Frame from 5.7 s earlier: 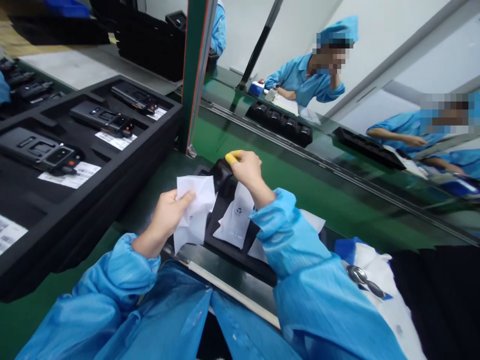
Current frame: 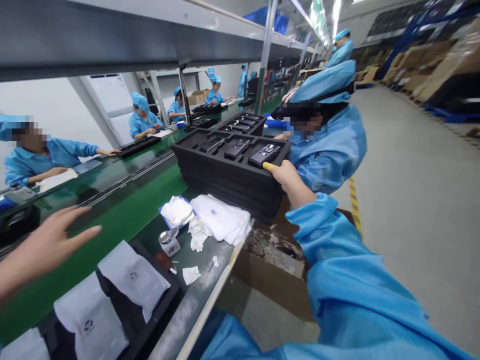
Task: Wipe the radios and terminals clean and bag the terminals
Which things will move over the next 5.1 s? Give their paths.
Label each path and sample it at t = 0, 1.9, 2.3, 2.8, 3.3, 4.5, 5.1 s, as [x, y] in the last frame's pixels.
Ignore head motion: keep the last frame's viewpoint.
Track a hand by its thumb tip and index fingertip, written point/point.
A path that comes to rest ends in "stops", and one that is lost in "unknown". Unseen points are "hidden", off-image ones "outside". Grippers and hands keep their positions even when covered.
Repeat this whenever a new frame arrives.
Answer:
black foam tray: [231, 152] outside outside stops
black two-way radio: [237, 149] [237, 149] [237, 149] [134, 298] [111, 326] [103, 342] outside
black two-way radio: [265, 154] [265, 154] [265, 154] [265, 154] [155, 283] [158, 276] [145, 282]
right hand: [263, 166]/[268, 164] [156, 282]/[152, 257] [137, 299]/[145, 279] [129, 314]/[140, 279] [118, 331]/[118, 294] [123, 317]/[130, 290] [131, 284]/[125, 289]

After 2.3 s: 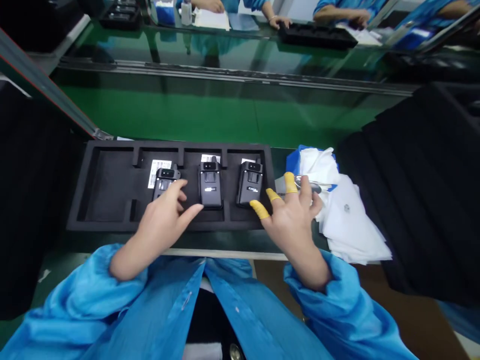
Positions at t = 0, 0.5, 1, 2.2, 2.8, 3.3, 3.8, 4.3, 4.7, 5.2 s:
black two-way radio: [165, 184] [165, 184] [165, 184] [165, 184] [165, 184] [165, 184] [165, 184] [167, 191] [162, 188] [158, 194]
black two-way radio: [210, 184] [211, 178] [209, 178] [208, 194] [204, 186] [213, 188] [209, 157] stops
black two-way radio: [250, 184] [250, 184] [238, 183] [255, 193] [259, 191] [254, 193] [247, 156] stops
left hand: [200, 208]/[187, 184] [220, 195]/[208, 156] [208, 178]/[212, 175] [209, 197]/[205, 192] [209, 192]/[207, 168] [231, 221]/[196, 155] [213, 149]/[209, 130] [177, 192]/[160, 158] [169, 188]/[150, 161] [167, 211]/[170, 175]
right hand: [254, 201]/[261, 191] [238, 202]/[256, 186] [230, 205]/[242, 181] [246, 205]/[261, 191] [270, 190]/[254, 186] [261, 195]/[248, 191] [249, 159]/[259, 139] [237, 184]/[241, 158] [178, 216]/[180, 183] [158, 234]/[169, 195]

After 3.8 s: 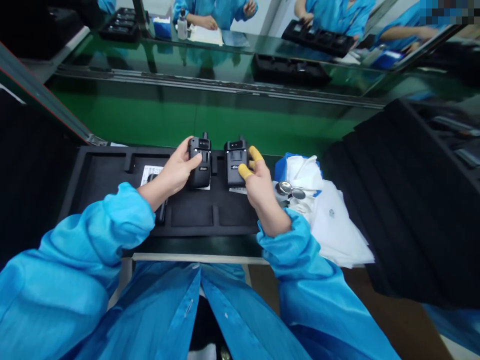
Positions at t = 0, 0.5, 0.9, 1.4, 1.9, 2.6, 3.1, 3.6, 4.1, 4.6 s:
black two-way radio: [157, 205] [159, 196] [156, 192] [155, 198] [166, 215] [173, 211] [170, 197] [158, 187] [157, 187] [144, 177]
small white wipe: [267, 232] [267, 232] [267, 232] [267, 232] [267, 232] [267, 232] [267, 232] [267, 232] [301, 209] [283, 187]
left hand: [202, 156]/[199, 138] [167, 197]/[151, 164] [159, 193]/[142, 166] [156, 215]/[161, 180] [147, 224]/[136, 198] [168, 264]/[149, 178] [167, 223]/[162, 181] [157, 212]/[147, 173] [164, 213]/[142, 166] [151, 192]/[137, 160]
right hand: [237, 166]/[247, 147] [225, 189]/[228, 165] [166, 220]/[170, 188] [147, 238]/[158, 199] [172, 228]/[171, 208] [176, 232]/[165, 213] [166, 228]/[178, 187] [286, 227]/[285, 215] [302, 213]/[294, 205] [295, 196]/[283, 194]

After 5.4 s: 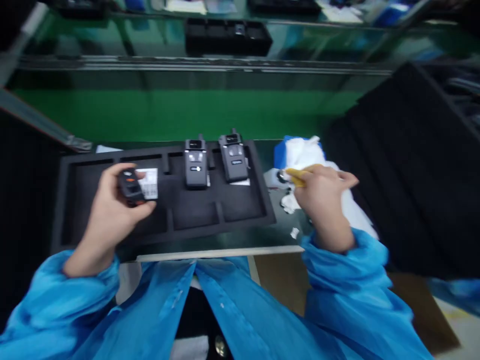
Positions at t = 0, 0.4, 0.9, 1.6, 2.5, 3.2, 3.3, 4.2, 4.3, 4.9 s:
black two-way radio: [131, 188] [154, 209] [154, 211] [156, 211] [146, 186] [143, 168] stops
black two-way radio: [196, 164] [196, 164] [196, 164] [196, 164] [196, 164] [196, 155] [199, 160] [182, 203] stops
small white wipe: [283, 175] [164, 193] [140, 202] [136, 200] [225, 177] [255, 188] [257, 188] [179, 194] [186, 194] [182, 197]
left hand: [154, 198]/[134, 168] [155, 218]/[150, 186] [155, 219]/[153, 189] [158, 218]/[155, 190] [158, 195]/[142, 161] [210, 176]/[196, 135] [209, 175]/[200, 133] [184, 212]/[189, 185] stops
right hand: [298, 182]/[289, 180] [186, 191]/[166, 194] [159, 196]/[144, 206] [159, 201]/[146, 212] [238, 187]/[229, 190] [257, 195]/[252, 187] [260, 195]/[255, 187] [206, 196]/[181, 201] [211, 195]/[192, 201] [206, 193]/[184, 203]

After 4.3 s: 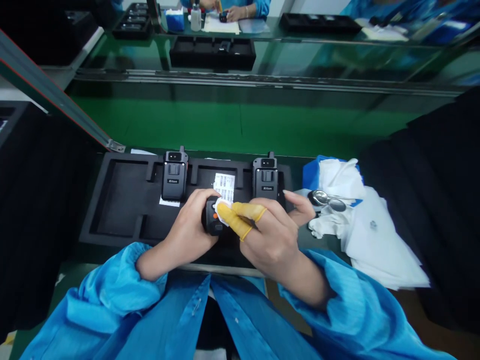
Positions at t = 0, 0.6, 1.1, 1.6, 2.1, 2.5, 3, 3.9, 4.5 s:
black two-way radio: [213, 216] [213, 218] [213, 217] [216, 196] [226, 173] stops
black two-way radio: [265, 179] [265, 179] [265, 179] [265, 179] [265, 179] [269, 182] [261, 216] [264, 222] [264, 224]
small white wipe: [221, 209] [217, 212] [222, 204] [285, 206] [306, 217] [310, 215] [291, 208] [286, 204] [284, 220]
left hand: [209, 225]/[221, 199] [210, 226]/[221, 202] [210, 226]/[223, 201] [223, 211]/[224, 170] [252, 178]/[250, 137] [280, 189]/[274, 146] [257, 231]/[280, 199] [257, 232]/[281, 206] [259, 233]/[281, 209]
right hand: [250, 214]/[226, 217] [243, 211]/[218, 218] [244, 209]/[223, 213] [302, 223]/[289, 220] [321, 234]/[305, 223] [327, 231]/[312, 220] [308, 218]/[289, 202] [317, 211]/[282, 211] [317, 222]/[283, 222]

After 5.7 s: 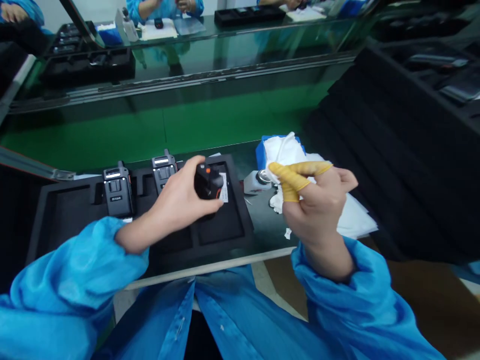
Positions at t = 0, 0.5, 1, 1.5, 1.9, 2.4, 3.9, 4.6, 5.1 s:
small white wipe: [271, 171] [263, 179] [201, 161] [201, 160] [224, 160] [210, 166] [216, 162] [217, 186] [214, 184]
left hand: [215, 201]/[206, 164] [213, 196]/[207, 167] [218, 236]/[212, 207] [215, 230]/[212, 208] stops
right hand: [286, 181]/[269, 169] [282, 188]/[269, 188] [212, 163]/[206, 168] [213, 162]/[211, 173] [235, 162]/[227, 170] [217, 166]/[214, 174] [230, 164]/[224, 170] [229, 188]/[228, 200] [224, 188]/[222, 199]

